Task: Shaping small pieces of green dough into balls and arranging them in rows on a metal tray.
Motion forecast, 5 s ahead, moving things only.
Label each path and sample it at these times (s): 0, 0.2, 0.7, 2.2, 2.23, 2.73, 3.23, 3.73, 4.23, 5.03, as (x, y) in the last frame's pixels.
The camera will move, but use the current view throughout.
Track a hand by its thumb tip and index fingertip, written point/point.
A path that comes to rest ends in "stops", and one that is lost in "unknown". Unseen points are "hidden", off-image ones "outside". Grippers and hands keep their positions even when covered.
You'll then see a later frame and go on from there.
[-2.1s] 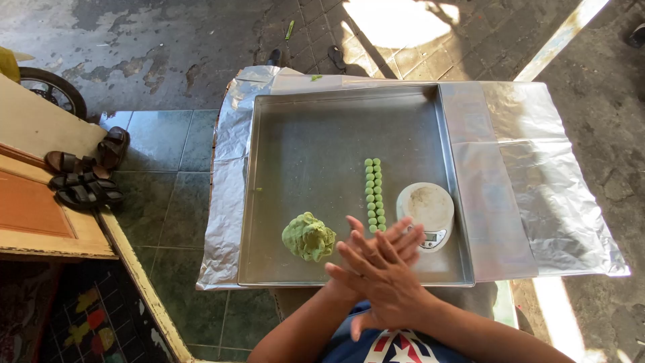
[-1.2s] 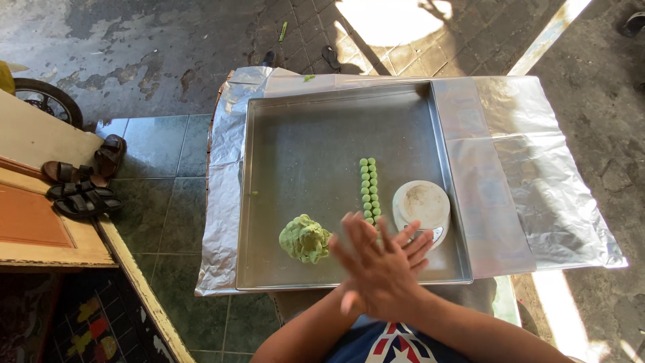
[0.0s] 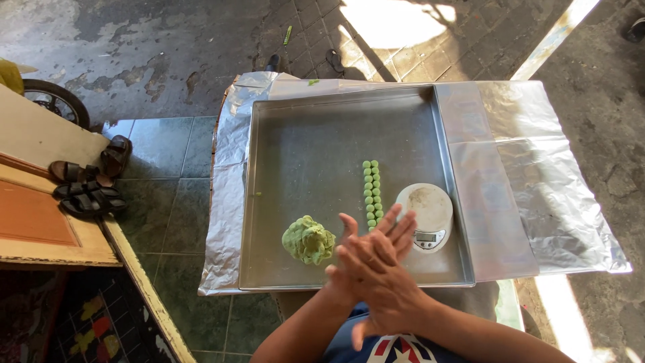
left hand: (339, 214)/(401, 204) (347, 220)/(408, 217) (341, 218)/(401, 212) (368, 261)/(384, 216) (364, 248)/(396, 218) (342, 222)/(410, 227) (342, 221)/(407, 228) (343, 219)/(407, 223) (340, 217)/(402, 215) (356, 224)/(421, 227)
right hand: (362, 352)/(330, 266) (373, 288)/(361, 216) (374, 292)/(360, 221) (366, 312)/(345, 230) (368, 299)/(351, 223) (367, 308)/(348, 230) (369, 310)/(349, 234) (369, 310)/(347, 231) (371, 315)/(352, 235) (361, 314)/(334, 231)

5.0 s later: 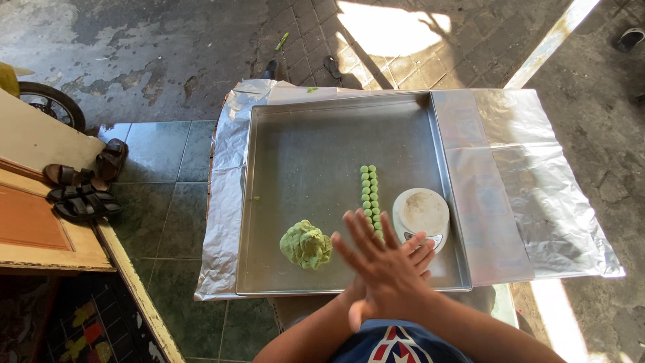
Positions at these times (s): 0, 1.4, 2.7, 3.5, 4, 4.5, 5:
left hand: (357, 228)/(421, 232) (347, 228)/(400, 219) (363, 231)/(409, 228) (350, 234)/(425, 235) (328, 219)/(393, 210) (315, 209)/(377, 193) (321, 212)/(381, 198)
right hand: (362, 319)/(335, 235) (368, 323)/(345, 243) (352, 320)/(328, 237) (358, 302)/(344, 222) (403, 263)/(371, 193) (362, 290)/(349, 220) (369, 259)/(363, 245)

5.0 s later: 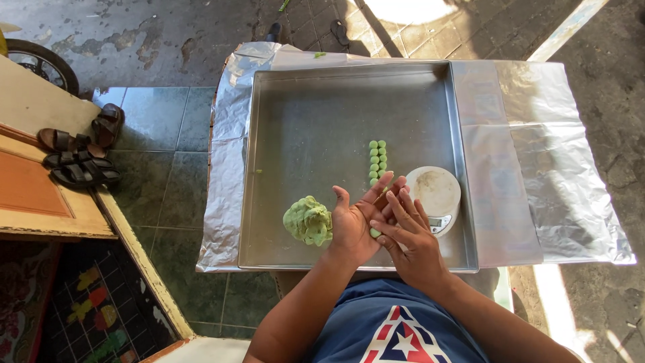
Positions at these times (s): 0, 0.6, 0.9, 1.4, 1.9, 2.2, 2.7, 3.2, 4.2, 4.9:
small green dough ball: (375, 232) hidden hidden hidden hidden hidden hidden (362, 217) (377, 221) (376, 219)
left hand: (327, 189)/(391, 176) (344, 197)/(406, 193) (350, 207)/(414, 193) (349, 197)/(410, 195) (342, 198)/(408, 198) (347, 191)/(406, 195) (344, 200)/(383, 203) (345, 205)/(363, 204) (377, 225)/(373, 224) (376, 223)/(377, 220)
right hand: (375, 238)/(369, 224) (354, 275)/(356, 195) (353, 314)/(334, 225) (361, 314)/(343, 232) (365, 300)/(349, 225) (357, 307)/(337, 226) (354, 300)/(334, 224) (426, 250)/(432, 193) (422, 252)/(433, 218) (422, 252)/(431, 219)

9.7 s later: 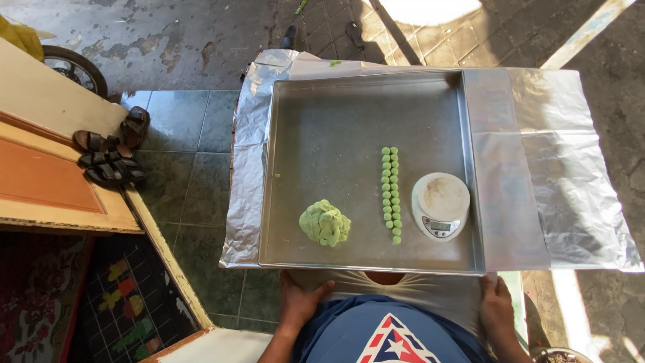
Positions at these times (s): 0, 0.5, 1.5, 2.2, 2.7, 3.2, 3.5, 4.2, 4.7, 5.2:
large lump of green dough: (324, 223) (324, 223) (326, 223) (322, 208) (324, 211) (320, 215) (322, 212) (326, 202) (322, 206) (318, 226)
left hand: (331, 286)/(289, 267) (333, 281)/(294, 262) (349, 247)/(340, 209) (328, 208)/(322, 202) (330, 219)/(317, 199) (320, 210)/(317, 189) (311, 195)/(316, 190) (337, 210)/(326, 193) (327, 199)/(322, 201) (323, 228)/(315, 222)
right hand: (488, 278)/(489, 281) (445, 281)/(475, 273) (451, 280)/(489, 268) stops

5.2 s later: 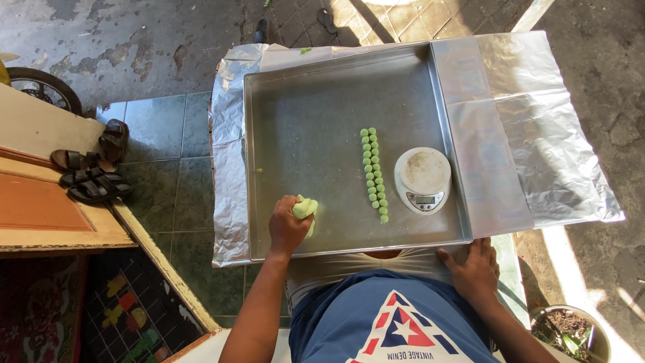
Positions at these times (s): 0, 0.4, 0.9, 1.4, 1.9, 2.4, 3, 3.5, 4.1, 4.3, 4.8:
small irregular piece of green dough: hidden hidden hidden hidden (341, 266) (393, 239) (385, 244) (381, 252) (411, 222) hidden hidden
left hand: (310, 214)/(301, 209) (310, 215)/(301, 210) (313, 212)/(302, 208) (313, 214)/(303, 208) (312, 217)/(302, 206) (310, 234)/(293, 192) (385, 252)/(384, 233) (382, 251)/(382, 250) (326, 224)/(328, 221) (321, 214)/(321, 211) (322, 215)/(323, 207)
right hand: (439, 251)/(477, 233) (387, 271)/(379, 258) (311, 208)/(312, 199) (318, 214)/(318, 208) (345, 266)/(339, 261) (398, 242)/(395, 234) (388, 237)/(386, 233) (385, 254)/(385, 249) (413, 228)/(413, 219) (430, 179)/(429, 179) (434, 173)/(433, 169)

